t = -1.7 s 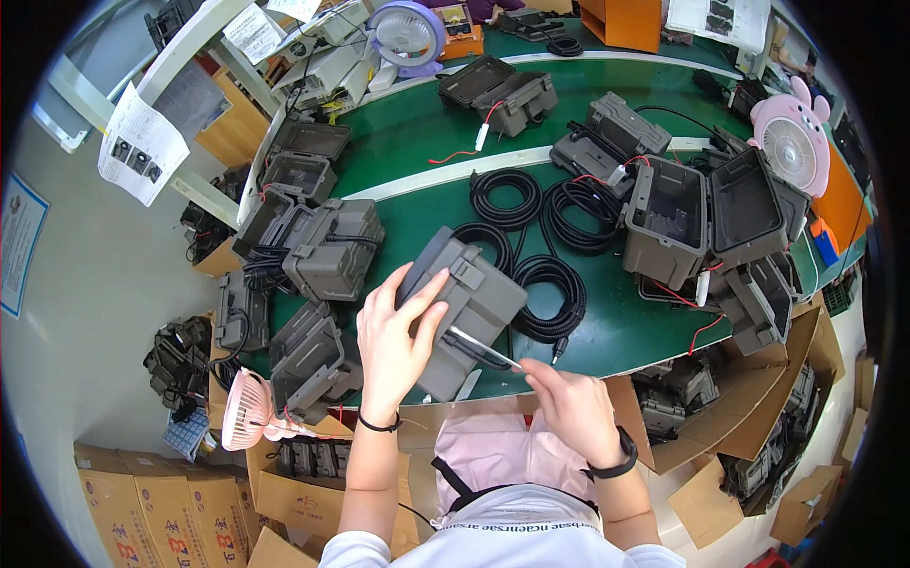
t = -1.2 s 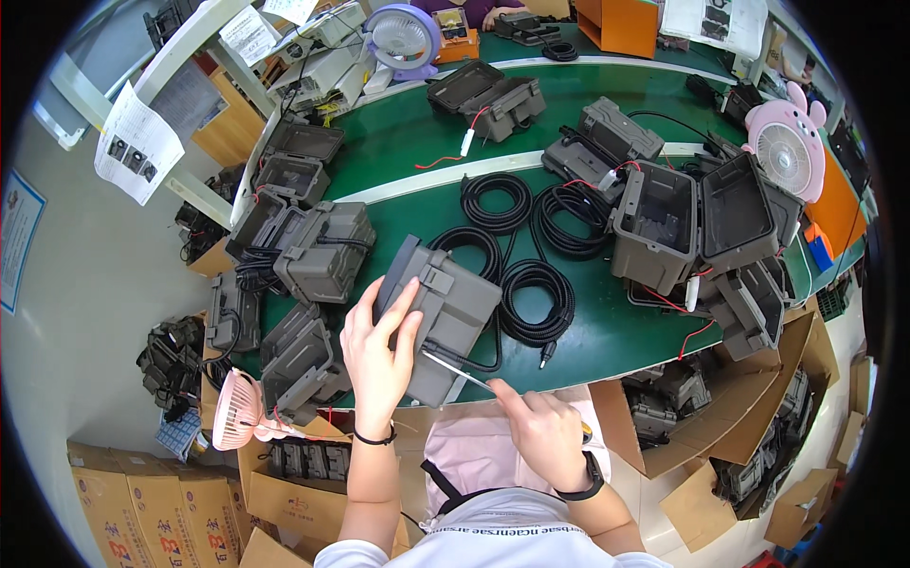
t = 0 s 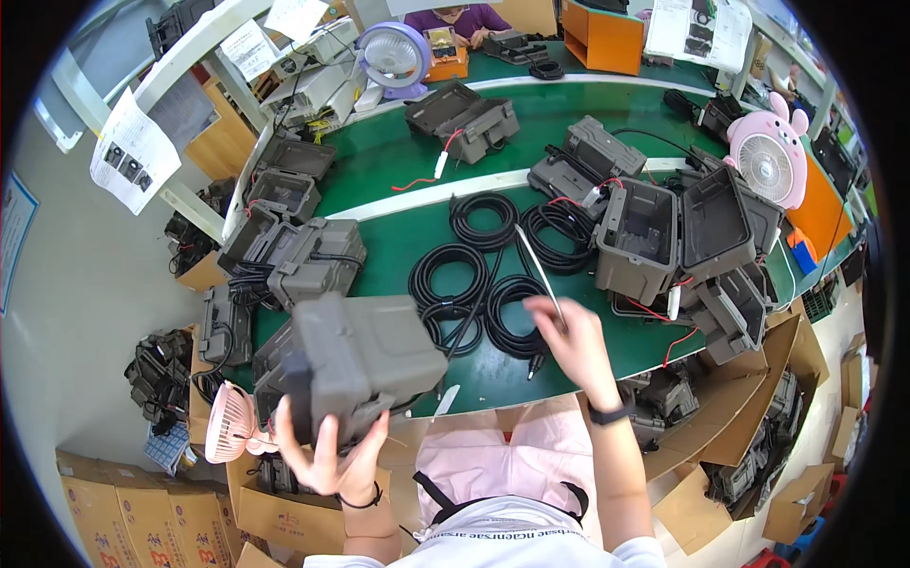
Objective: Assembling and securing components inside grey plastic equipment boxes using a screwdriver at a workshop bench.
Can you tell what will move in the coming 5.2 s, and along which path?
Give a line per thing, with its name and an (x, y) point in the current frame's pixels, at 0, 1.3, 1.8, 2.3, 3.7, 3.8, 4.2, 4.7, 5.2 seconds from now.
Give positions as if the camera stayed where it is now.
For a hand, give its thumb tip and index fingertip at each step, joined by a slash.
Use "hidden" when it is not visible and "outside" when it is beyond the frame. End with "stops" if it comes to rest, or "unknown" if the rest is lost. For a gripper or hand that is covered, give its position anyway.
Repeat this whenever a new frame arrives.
orange-handled screwdriver: (552, 301) (571, 398) (617, 385) (586, 391) (556, 349) (555, 311) (492, 284) (575, 416) (637, 473)
grey plastic equipment box: (364, 362) (423, 283) (423, 283) (423, 283) (423, 283) (423, 283) (413, 284) (434, 386) (517, 443)
coiled black cable: (483, 220) (542, 376) (542, 399) (530, 409) (493, 440) (465, 450) (399, 417) hidden hidden
left hand: (375, 412)/(330, 416) (554, 394)/(546, 351) (545, 413)/(548, 385) (528, 412)/(530, 392) (497, 450)/(478, 414) (458, 450)/(439, 421) (354, 425)/(347, 401) (381, 421)/(403, 396) (427, 456)/(475, 427)
right hand: (533, 319)/(528, 307) (518, 416)/(526, 407) (580, 389)/(586, 356) (537, 419)/(537, 397) (517, 360)/(516, 317) (510, 330)/(522, 265) (455, 337)/(483, 240) (532, 442)/(537, 407) (587, 490)/(601, 470)

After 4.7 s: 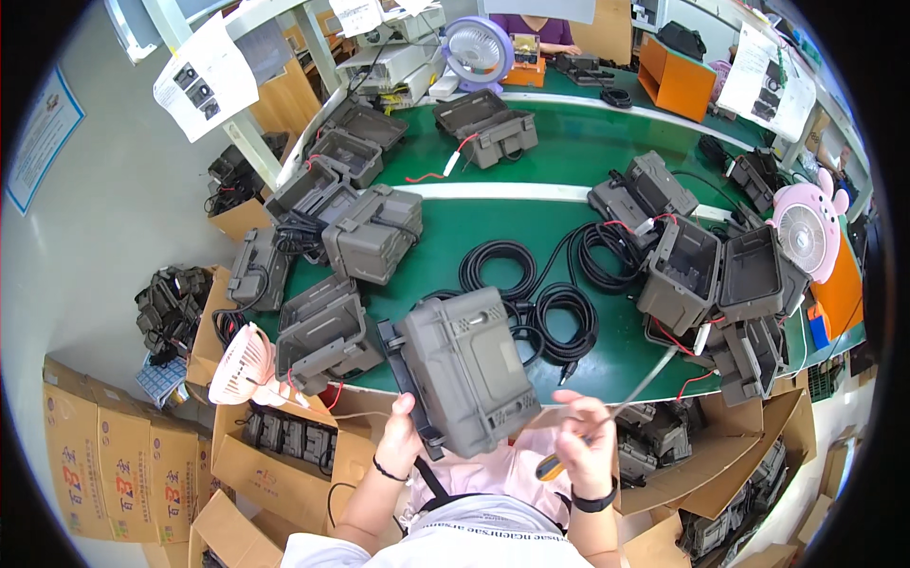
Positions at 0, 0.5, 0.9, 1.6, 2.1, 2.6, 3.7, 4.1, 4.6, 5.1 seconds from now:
orange-handled screwdriver: (597, 423) (640, 489) (674, 527) (670, 502) (647, 498) (644, 494) (604, 442) (597, 441) (635, 399) (635, 441)
grey plastic equipment box: (462, 372) (537, 440) (622, 489) (599, 475) (583, 476) (580, 471) (524, 460) (519, 455) (452, 369) (472, 392)
left hand: (405, 394)/(429, 375) (448, 436)/(495, 418) (583, 463)/(596, 458) (548, 445)/(567, 437) unknown
right hand: (552, 441)/(564, 408) (591, 498)/(608, 480) (642, 525)/(661, 509) (631, 507)/(668, 464) (598, 505)/(644, 461) (593, 506)/(638, 458) (581, 477)/(593, 458) (577, 469)/(593, 457) (617, 419)/(623, 376) (594, 460)/(625, 434)

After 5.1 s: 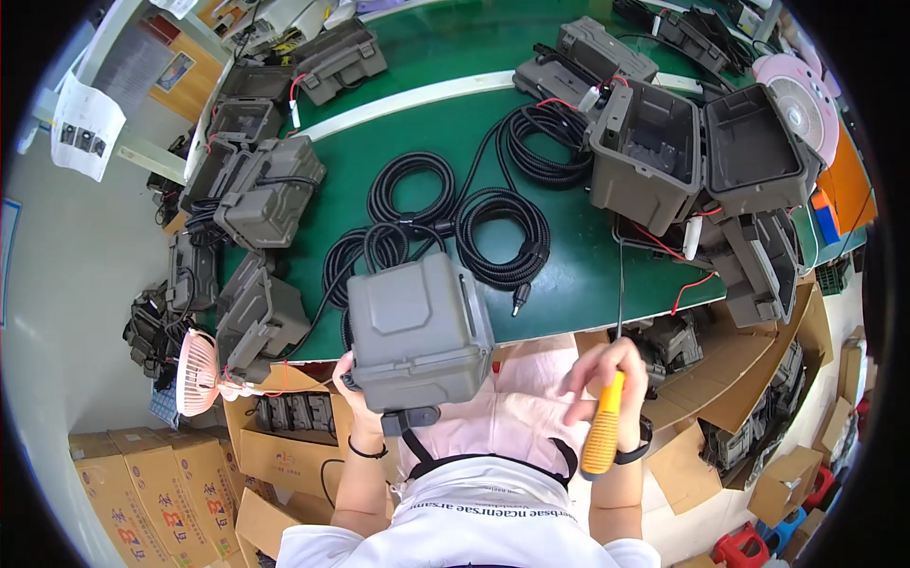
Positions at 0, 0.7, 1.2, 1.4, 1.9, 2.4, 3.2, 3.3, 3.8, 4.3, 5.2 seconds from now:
orange-handled screwdriver: (614, 383) (686, 326) (621, 255) (619, 251) (619, 245) (618, 243) (593, 251) (599, 250) (604, 248) (583, 253) (518, 249)
grey plastic equipment box: (418, 337) (428, 318) (426, 318) (427, 319) (426, 319) (425, 318) (425, 317) (426, 317) (424, 316) (423, 316) (412, 325)
left hand: (414, 391)/(344, 347) (427, 387)/(371, 340) (417, 381)/(370, 339) (412, 375)/(374, 339) (406, 373)/(374, 343) (395, 370)/(370, 344) (386, 369)/(368, 340) (390, 370)/(368, 341) (397, 373)/(368, 341) (405, 374)/(371, 342) (373, 376)/(369, 345)
right hand: (560, 415)/(601, 374) (776, 366)/(731, 250) (686, 236)/(618, 197) (690, 235)/(616, 191) (675, 215)/(616, 194) (674, 214)/(616, 192) (637, 272)/(573, 204) (649, 271)/(579, 201) (658, 258)/(582, 200) (601, 273)/(544, 204) (409, 306)/(457, 217)

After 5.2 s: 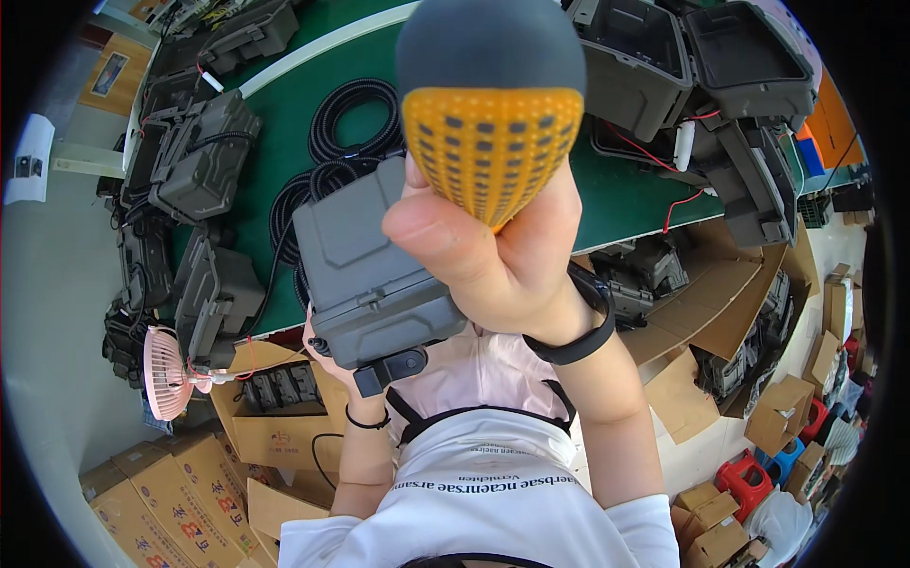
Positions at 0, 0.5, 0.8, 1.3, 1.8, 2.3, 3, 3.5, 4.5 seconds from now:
orange-handled screwdriver: (491, 135) (493, 131) (479, 132) (700, 309) (608, 302) (609, 330) (709, 363) (703, 304) (675, 335)
grey plastic equipment box: (377, 273) (380, 268) (383, 257) (386, 241) (355, 316) (417, 327) (642, 362) (680, 272) hidden
left hand: (344, 336)/(335, 303) (356, 332)/(338, 303) (416, 330)/(318, 291) (411, 322)/(309, 261) (239, 346)/(286, 247) (311, 267)/(383, 251) (606, 321)/(621, 329) (639, 282)/(641, 263) (345, 10)/outside
right hand: (344, 236)/(399, 104) (357, 214)/(406, 97) (369, 203)/(414, 101) (709, 374)/(659, 217) (529, 306)/(573, 263) (539, 337)/(563, 297) (688, 355)/(694, 337) (704, 274)/(698, 286) (672, 317)/(686, 321)

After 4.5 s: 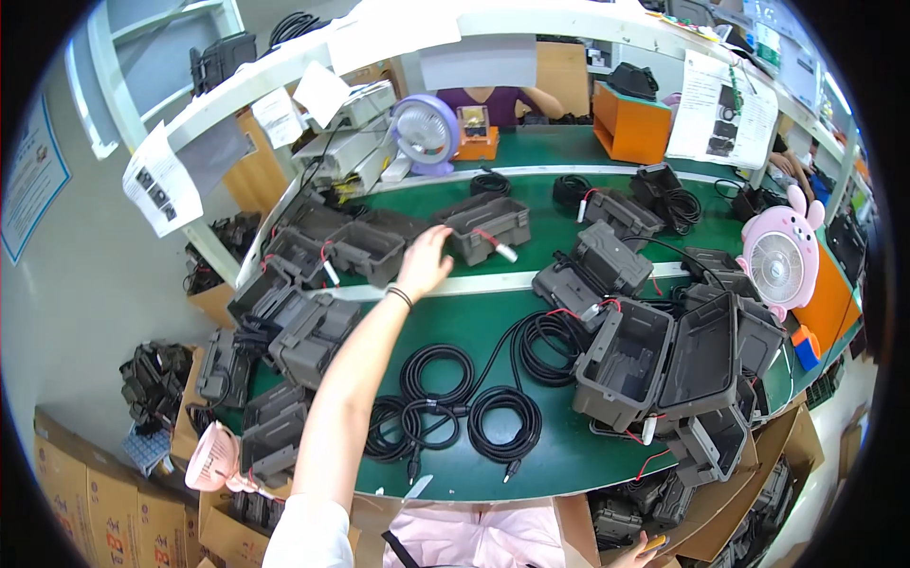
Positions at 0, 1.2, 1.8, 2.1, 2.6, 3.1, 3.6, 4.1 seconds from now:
orange-handled screwdriver: (651, 545) (585, 505) (551, 460) (553, 445) (558, 455) (554, 480) (563, 488) (527, 507)
grey plastic equipment box: (481, 227) (427, 440) (464, 481) (463, 479) (467, 476) (469, 481) (463, 484) (448, 480)
coiled black cable: (489, 185) (461, 316) (483, 328) stops
left hand: (445, 260)/(445, 227) (403, 516)/(395, 494) (413, 548)/(430, 546) (411, 547)/(423, 545) (389, 518)/(382, 474) (433, 507)/(428, 479) (433, 541)/(447, 500) (441, 523)/(425, 479)
right hand: (650, 532)/(665, 534) (567, 501)/(578, 487) (525, 464)/(547, 438) (529, 449)/(545, 425) (535, 446)/(551, 441) (536, 459)/(552, 465) (530, 469)/(554, 463) (521, 492)/(518, 482)

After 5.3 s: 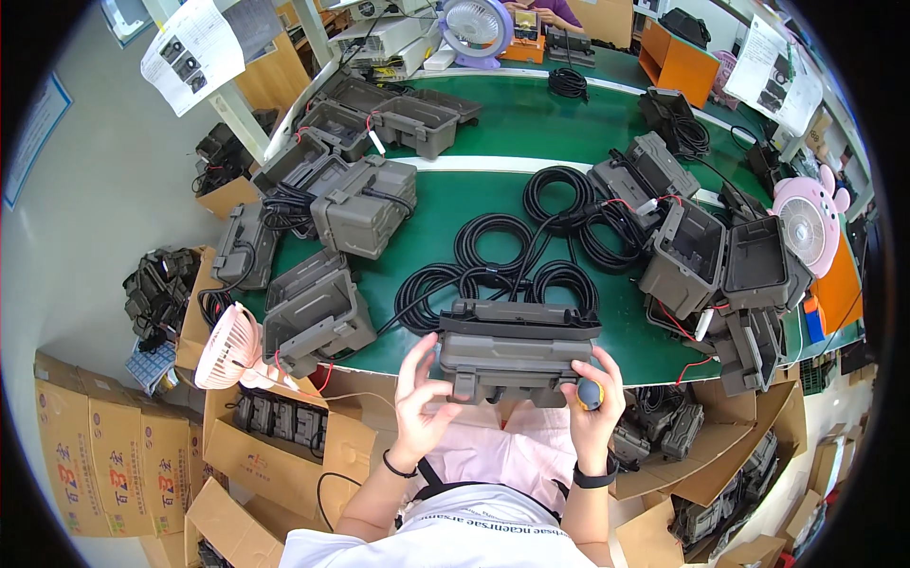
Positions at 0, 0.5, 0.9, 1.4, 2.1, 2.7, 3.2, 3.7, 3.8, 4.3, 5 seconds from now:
orange-handled screwdriver: (589, 395) (585, 389) (593, 345) (591, 343) (600, 372) (592, 382) (682, 449) (590, 418) (593, 410) (564, 405) (567, 406)
grey plastic equipment box: (516, 354) (511, 343) (517, 313) (514, 323) (514, 350) (517, 351) (504, 312) (493, 290) stops
left hand: (475, 404)/(454, 382) (487, 367)/(459, 325) (486, 317)/(458, 269) (484, 331)/(451, 295) (478, 378)/(448, 351) (483, 376)/(452, 338) (508, 320)/(511, 258) (489, 261)/(495, 227) (490, 262)/(495, 227) (489, 265)/(494, 229) (489, 272)/(494, 231)
right hand: (557, 384)/(577, 367) (554, 386)/(580, 343) (571, 339)/(591, 321) (562, 341)/(583, 306) (560, 378)/(578, 342) (558, 388)/(585, 338) (689, 474)/(698, 419) (582, 500)/(585, 451) (569, 458)/(580, 436) (568, 424)/(574, 406) (573, 424)/(566, 414)

